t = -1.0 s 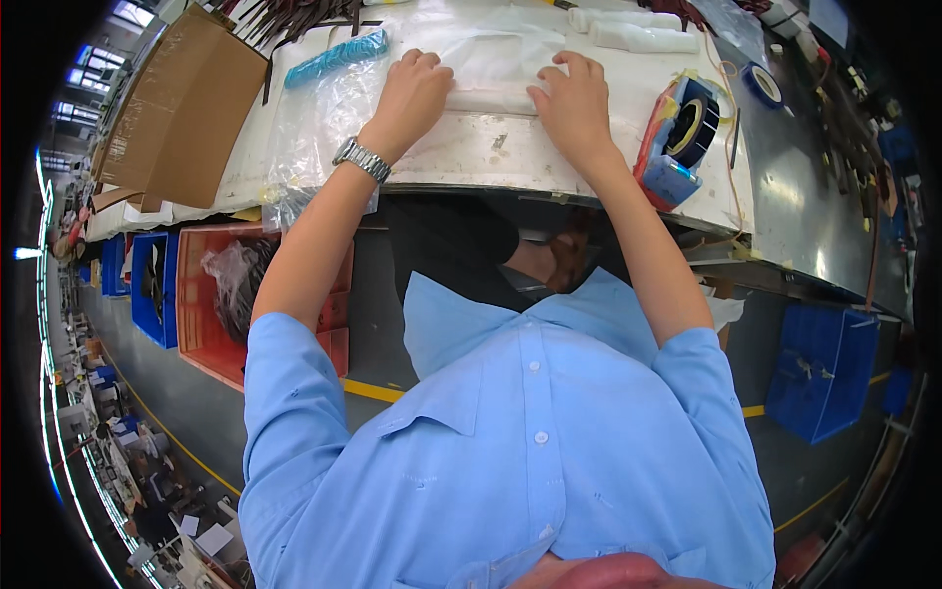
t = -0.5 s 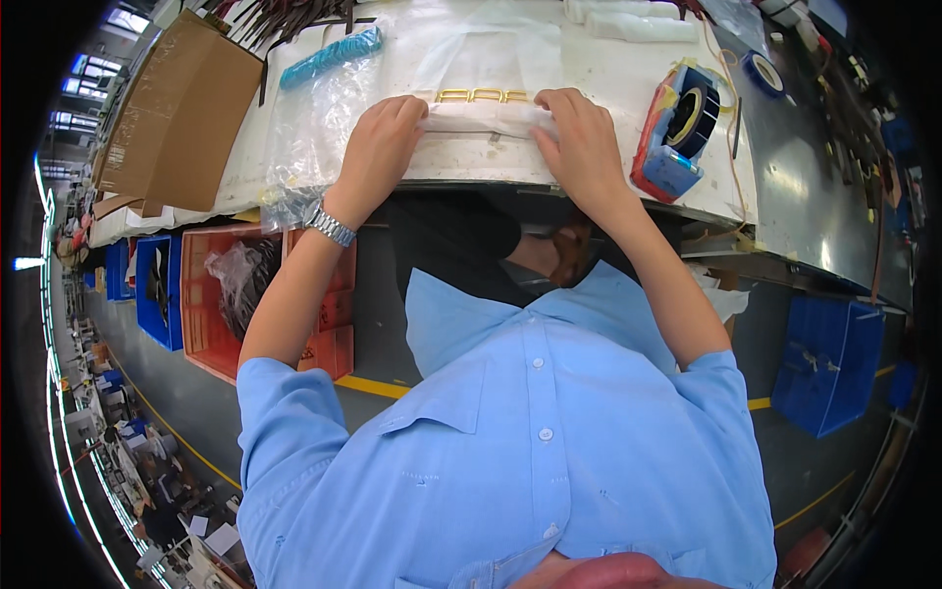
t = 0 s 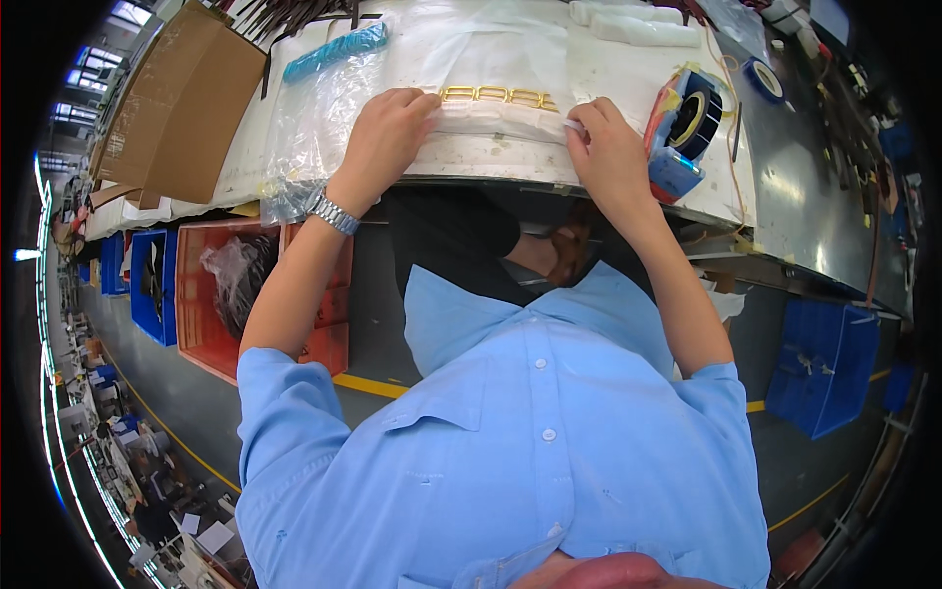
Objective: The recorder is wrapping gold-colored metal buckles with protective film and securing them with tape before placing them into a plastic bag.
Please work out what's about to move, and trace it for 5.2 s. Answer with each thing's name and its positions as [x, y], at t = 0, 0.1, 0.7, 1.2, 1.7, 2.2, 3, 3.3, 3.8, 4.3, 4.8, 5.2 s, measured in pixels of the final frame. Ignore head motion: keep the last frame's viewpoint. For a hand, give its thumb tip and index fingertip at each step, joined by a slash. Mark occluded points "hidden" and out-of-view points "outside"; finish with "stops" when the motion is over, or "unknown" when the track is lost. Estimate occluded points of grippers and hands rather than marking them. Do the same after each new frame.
white wrapping sheet with gold buckles: [499, 93] [498, 94] [491, 92] [491, 107] [493, 100] [497, 66] [495, 75] [492, 85] [490, 87] [488, 99] [490, 95] [497, 105]
left hand: [433, 118]/[435, 101] [412, 118]/[412, 107] [439, 112]/[441, 98] [421, 159]/[433, 140] [425, 80]/[410, 71] [424, 37]/[414, 36] [431, 125]/[433, 110] [413, 154]/[414, 140] [413, 143]/[410, 137] [407, 173]/[413, 153] [377, 175]/[382, 169] [376, 190]/[385, 181]
right hand: [573, 135]/[572, 120] [588, 140]/[587, 125] [546, 131]/[543, 99] [552, 174]/[545, 153] [573, 84]/[579, 72] [578, 33]/[584, 24] [554, 139]/[561, 129] [559, 161]/[567, 145] [579, 162]/[583, 158] [587, 198]/[577, 173] [600, 201]/[590, 183] [610, 215]/[600, 197]

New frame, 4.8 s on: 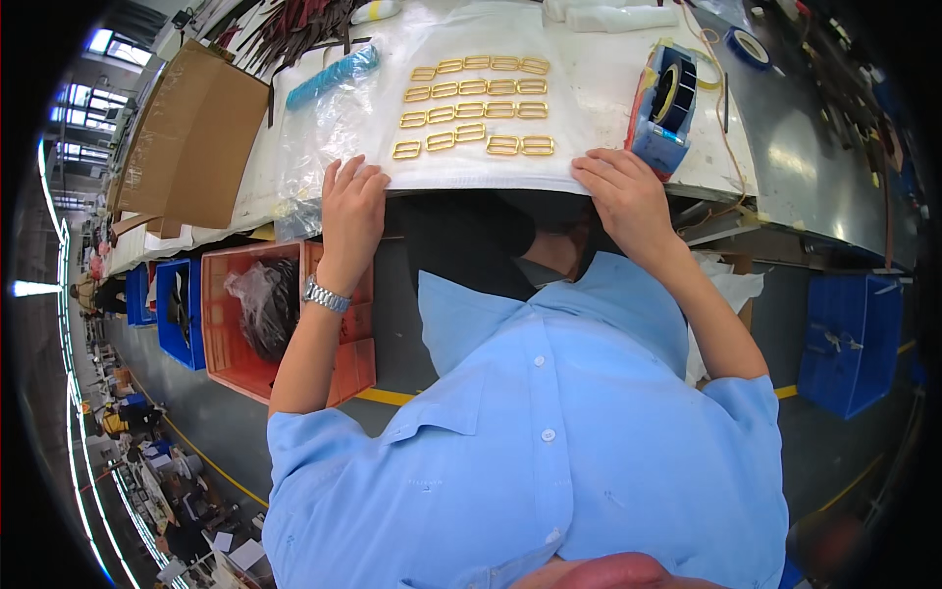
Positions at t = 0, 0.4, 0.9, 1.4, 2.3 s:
left hand: [380, 188]/[384, 181] [380, 201]/[387, 192] [447, 76]/[460, 66] [415, 68]/[422, 55] [427, 22]/[423, 25]
right hand: [595, 189]/[583, 172] [606, 201]/[593, 184] [510, 102]/[503, 69] [543, 64]/[571, 50] [555, 61]/[572, 41]

